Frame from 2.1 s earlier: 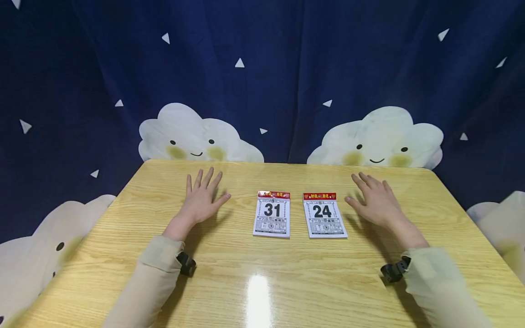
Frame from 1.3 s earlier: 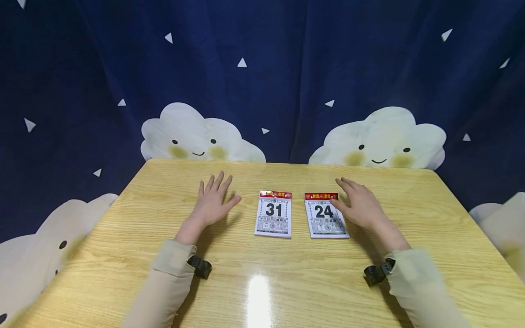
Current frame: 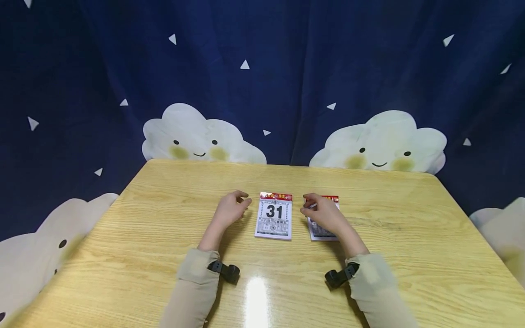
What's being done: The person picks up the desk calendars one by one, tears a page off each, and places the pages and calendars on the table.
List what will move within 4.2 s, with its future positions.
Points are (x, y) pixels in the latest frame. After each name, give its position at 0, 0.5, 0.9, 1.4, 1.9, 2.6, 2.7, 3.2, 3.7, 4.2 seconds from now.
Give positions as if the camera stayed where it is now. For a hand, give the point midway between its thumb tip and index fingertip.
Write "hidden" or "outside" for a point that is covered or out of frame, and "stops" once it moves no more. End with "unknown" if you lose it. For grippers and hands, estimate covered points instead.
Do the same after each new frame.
tear-off calendar with red header: (274, 216) (274, 216) (276, 216) (278, 214) (279, 207) (283, 196) (283, 194) stops
calendar page numbered 31: (274, 219) (274, 219) (276, 219) (278, 217) (279, 209) (283, 198) (283, 197) stops
left hand: (252, 197) (261, 204) (263, 210) (264, 208) (264, 200) (268, 190) stops
right hand: (304, 203) (294, 209) (292, 218) (294, 209) (296, 201) (302, 192) (302, 190) (301, 190) (285, 205) (280, 213)

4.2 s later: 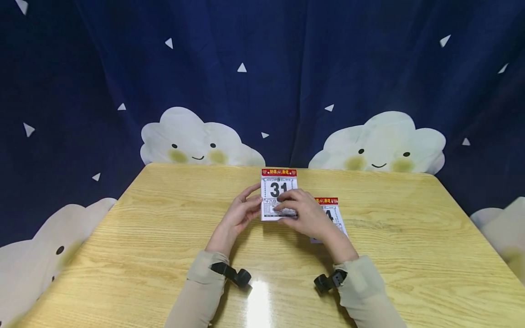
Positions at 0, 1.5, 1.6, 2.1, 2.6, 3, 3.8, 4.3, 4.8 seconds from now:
calendar page numbered 31: (280, 197) (279, 193) (280, 192) (284, 187) (288, 185) (291, 185) (294, 190) (298, 184) (300, 181)
right hand: (279, 216) (284, 205) (286, 201) (295, 185) (300, 182) (304, 179) (302, 176) (310, 171) (314, 169)

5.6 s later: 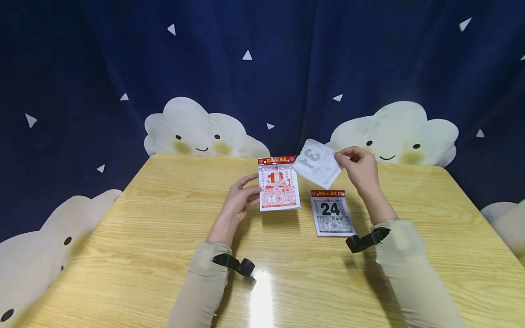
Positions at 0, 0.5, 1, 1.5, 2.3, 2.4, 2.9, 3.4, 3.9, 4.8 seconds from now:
tear-off calendar with red header: (278, 184) (275, 183) (271, 182) (271, 184) (261, 193) (261, 194) (258, 196) (257, 199) (253, 200) (249, 201)
calendar page numbered 31: (317, 164) (327, 164) (329, 165) (326, 168) (314, 181) (312, 183) (305, 189) (289, 196) (283, 201) (283, 207)
left hand: (262, 181) (259, 180) (255, 179) (255, 180) (247, 189) (246, 190) (245, 191) (244, 193) (241, 193) (237, 194)
right hand: (340, 155) (349, 154) (349, 155) (345, 157) (325, 169) (323, 170) (311, 178) (298, 192) (287, 206) (270, 216)

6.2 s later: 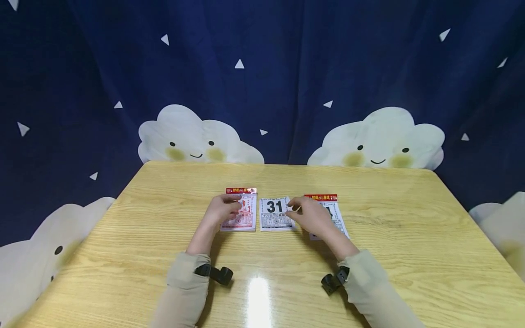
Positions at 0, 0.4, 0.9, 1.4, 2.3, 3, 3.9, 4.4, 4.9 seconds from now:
tear-off calendar with red header: (326, 217) (326, 217) (326, 217) (326, 217) (322, 215) (319, 209) (310, 204) (300, 199) (296, 196)
calendar page numbered 24: (326, 220) (326, 220) (326, 220) (326, 220) (322, 218) (319, 212) (311, 206) (300, 202) (296, 198)
left hand: (243, 202) (264, 203) (293, 210) (308, 216) (307, 213) (304, 208) (294, 199) (283, 194) (279, 192)
right hand: (288, 209) (307, 203) (330, 200) (341, 209) (339, 208) (338, 200) (330, 193) (318, 191) (314, 186)

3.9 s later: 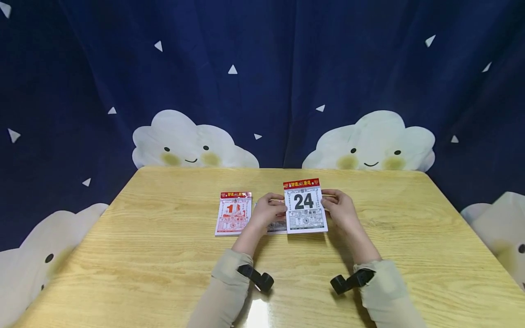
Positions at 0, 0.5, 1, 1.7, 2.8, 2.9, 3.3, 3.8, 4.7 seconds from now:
tear-off calendar with red header: (304, 206) (294, 201) (290, 198) (285, 195) (286, 197) (286, 197) (287, 198) (285, 200) (281, 198)
calendar page numbered 24: (305, 209) (294, 204) (290, 201) (285, 198) (286, 196) (286, 196) (287, 196) (290, 195) (300, 191)
left hand: (288, 202) (277, 197) (273, 195) (270, 192) (271, 193) (271, 193) (272, 194) (270, 196) (266, 195)
right hand: (324, 195) (312, 193) (308, 189) (280, 217) (286, 212) (286, 212) (288, 208) (300, 195) (318, 186)

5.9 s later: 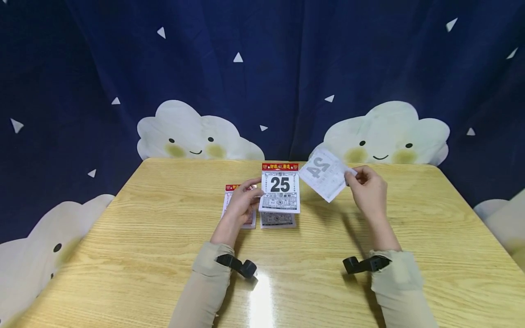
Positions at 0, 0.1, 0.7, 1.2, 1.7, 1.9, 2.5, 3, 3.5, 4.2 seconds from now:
tear-off calendar with red header: (280, 188) (277, 186) (282, 191) (289, 197) (294, 202) (296, 204) (299, 205) (303, 205) stops
calendar page numbered 24: (326, 172) (333, 174) (334, 178) (339, 182) (333, 198) (331, 197) (329, 203) (335, 206) stops
left hand: (265, 186) (263, 185) (267, 188) (274, 193) (281, 197) (283, 199) (286, 201) (287, 203) (291, 208) (291, 209)
right hand: (351, 174) (355, 173) (355, 173) (354, 178) (341, 195) (337, 201) (331, 209) (338, 213) (337, 217) (334, 221)

